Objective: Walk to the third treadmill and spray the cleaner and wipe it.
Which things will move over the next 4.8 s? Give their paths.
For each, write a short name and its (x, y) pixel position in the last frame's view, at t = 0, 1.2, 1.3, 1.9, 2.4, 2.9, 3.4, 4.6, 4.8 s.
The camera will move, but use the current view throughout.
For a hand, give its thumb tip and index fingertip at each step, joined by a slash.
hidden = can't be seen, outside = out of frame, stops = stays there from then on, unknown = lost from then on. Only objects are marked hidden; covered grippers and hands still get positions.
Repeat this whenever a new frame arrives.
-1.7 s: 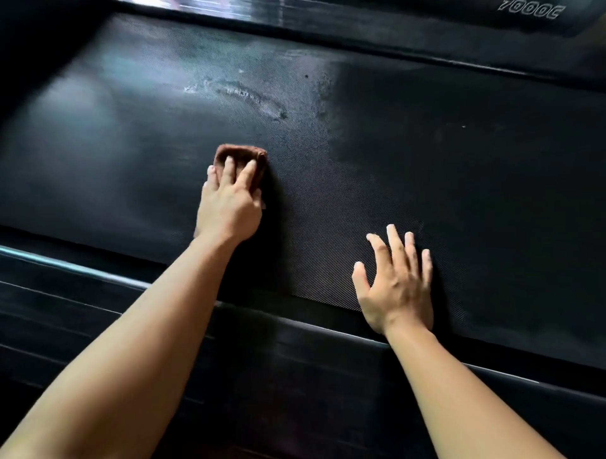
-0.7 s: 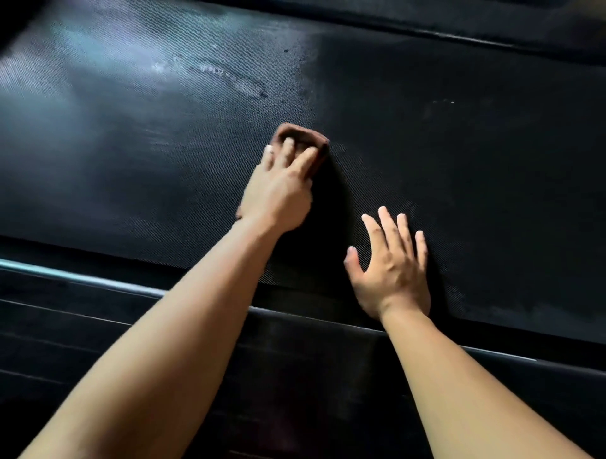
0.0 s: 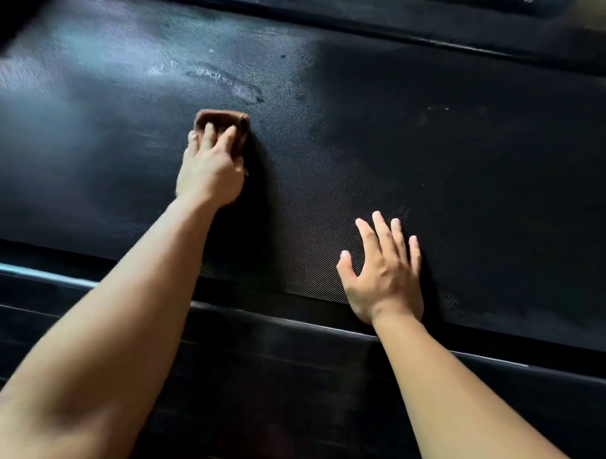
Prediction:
brown cleaning cloth: (221, 127) (317, 167) (310, 193) (276, 130) (244, 201) (288, 149) (240, 191) (342, 138) (417, 172)
left hand: (237, 157)/(228, 126) (318, 204)/(326, 168) (310, 233)/(319, 197) (288, 164)/(285, 130) (248, 246)/(246, 207) (301, 184)/(300, 145) (249, 233)/(249, 193) (354, 171)/(352, 137) (411, 210)/(424, 177)
right hand: (346, 252)/(361, 220) (348, 253)/(362, 220) (348, 253)/(362, 220) (347, 253)/(363, 220) (347, 252)/(362, 221) (347, 253)/(362, 221) (355, 257)/(364, 230) (437, 330)/(447, 281) (439, 330)/(448, 279)

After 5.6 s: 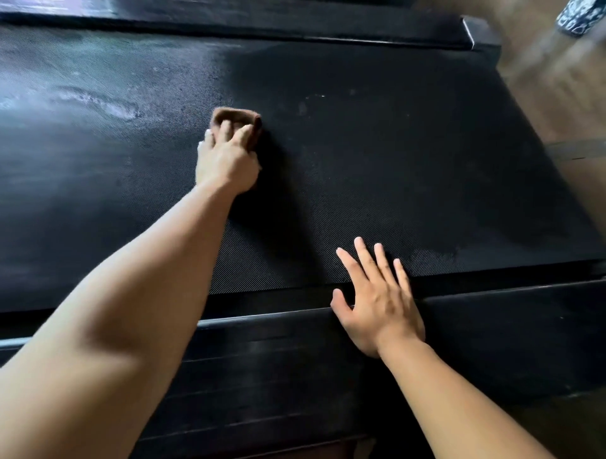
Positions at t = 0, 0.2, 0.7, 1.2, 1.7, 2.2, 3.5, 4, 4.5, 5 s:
brown cleaning cloth: (235, 126) (309, 156) (208, 188) (308, 198) (207, 175) (311, 214) (242, 190) (368, 145) (299, 205) (379, 134)
left hand: (252, 156)/(247, 128) (311, 197)/(317, 174) (213, 228)/(214, 194) (310, 236)/(318, 202) (223, 208)/(217, 174) (312, 255)/(321, 219) (247, 229)/(248, 191) (378, 182)/(367, 153) (316, 244)/(304, 212) (389, 164)/(383, 138)
right hand: (338, 291)/(341, 245) (338, 290)/(342, 245) (337, 291)/(341, 245) (335, 291)/(341, 246) (338, 291)/(341, 245) (338, 293)/(342, 246) (365, 287)/(360, 251) (458, 274)/(456, 237) (461, 279)/(454, 237) (459, 278)/(459, 233)

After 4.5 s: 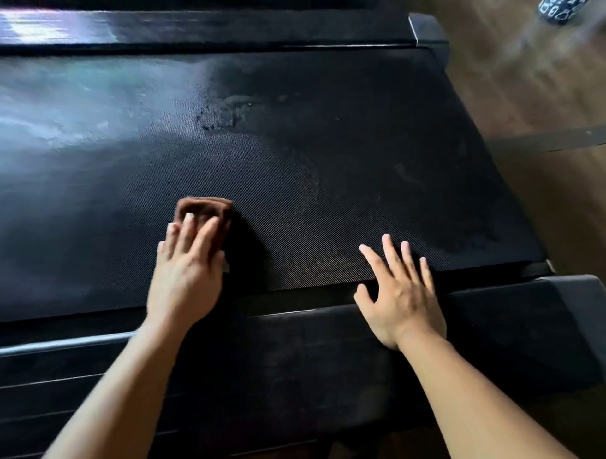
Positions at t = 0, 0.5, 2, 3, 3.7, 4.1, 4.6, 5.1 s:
brown cleaning cloth: (202, 217) (295, 140) (275, 219) (262, 216) (315, 219) (262, 189) (386, 178) (359, 216)
left hand: (218, 255)/(212, 223) (306, 170)/(303, 143) (276, 261)/(281, 231) (259, 255)/(265, 225) (309, 257)/(324, 225) (274, 222)/(276, 188) (398, 208)/(404, 184) (357, 248)/(377, 225)
right hand: (363, 287)/(365, 242) (363, 286)/(368, 238) (364, 286)/(365, 240) (364, 286)/(366, 239) (364, 285)/(366, 241) (367, 280)/(368, 241) (475, 261)/(497, 230) (486, 271)/(501, 237)

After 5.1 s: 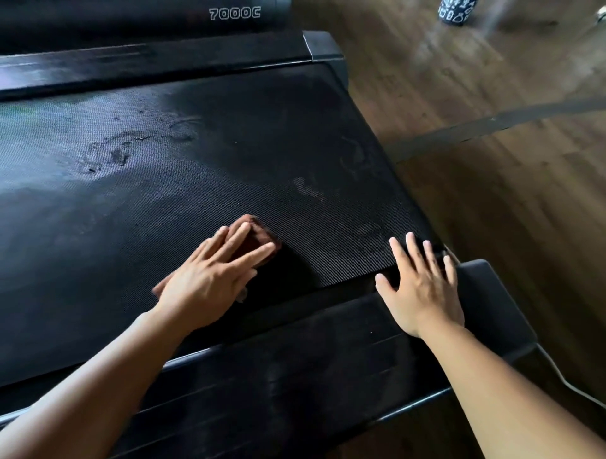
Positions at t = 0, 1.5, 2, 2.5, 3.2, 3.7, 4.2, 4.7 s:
brown cleaning cloth: (248, 240) (306, 168) (310, 215) (337, 195) (318, 182) (364, 226) (375, 145) (398, 224)
left hand: (250, 273)/(269, 246) (313, 185)/(324, 163) (300, 239)/(322, 223) (333, 218)/(356, 200) (323, 202)/(336, 179) (361, 254)/(374, 233) (381, 167)/(392, 148) (389, 247)/(407, 230)
right hand: (381, 273)/(396, 236) (384, 274)/(397, 234) (386, 274)/(399, 232) (385, 274)/(399, 233) (397, 262)/(410, 235) (440, 270)/(456, 249) (440, 269)/(450, 250) (439, 271)/(451, 251)

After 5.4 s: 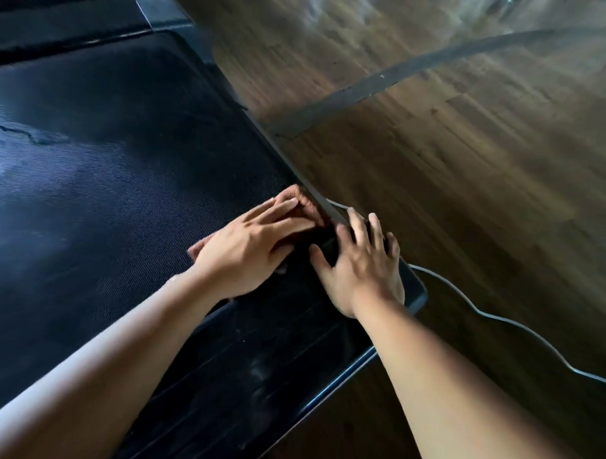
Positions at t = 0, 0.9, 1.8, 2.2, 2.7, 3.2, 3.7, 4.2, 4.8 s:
brown cleaning cloth: (296, 209) (284, 201) (242, 186) (206, 219) outside outside hidden hidden hidden
left hand: (291, 244)/(309, 221) (277, 241)/(295, 205) (245, 215)/(250, 181) (198, 249)/(211, 211) outside outside outside unknown
right hand: (314, 246)/(335, 219) (313, 246)/(334, 220) (314, 245)/(334, 219) (309, 250)/(318, 223) (61, 290)/(75, 263) outside outside outside outside

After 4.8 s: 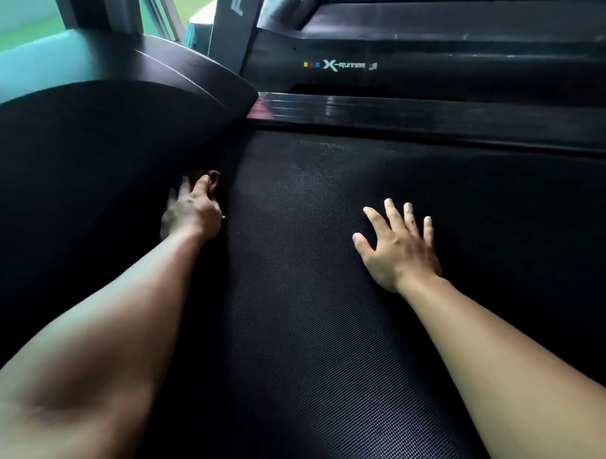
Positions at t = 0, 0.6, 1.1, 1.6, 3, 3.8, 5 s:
brown cleaning cloth: (204, 183) (348, 170) (233, 149) (342, 153) (307, 178) (351, 199) (381, 141)
left hand: (211, 195)/(203, 173) (353, 193)/(354, 171) (241, 159)/(237, 140) (340, 173)/(346, 153) (318, 193)/(314, 168) (360, 225)/(358, 196) (395, 168)/(402, 142)
right hand: (357, 233)/(367, 205) (356, 230)/(371, 201) (354, 230)/(370, 199) (355, 229)/(371, 198) (454, 244)/(462, 218) (487, 236)/(498, 213) (487, 234)/(496, 209)

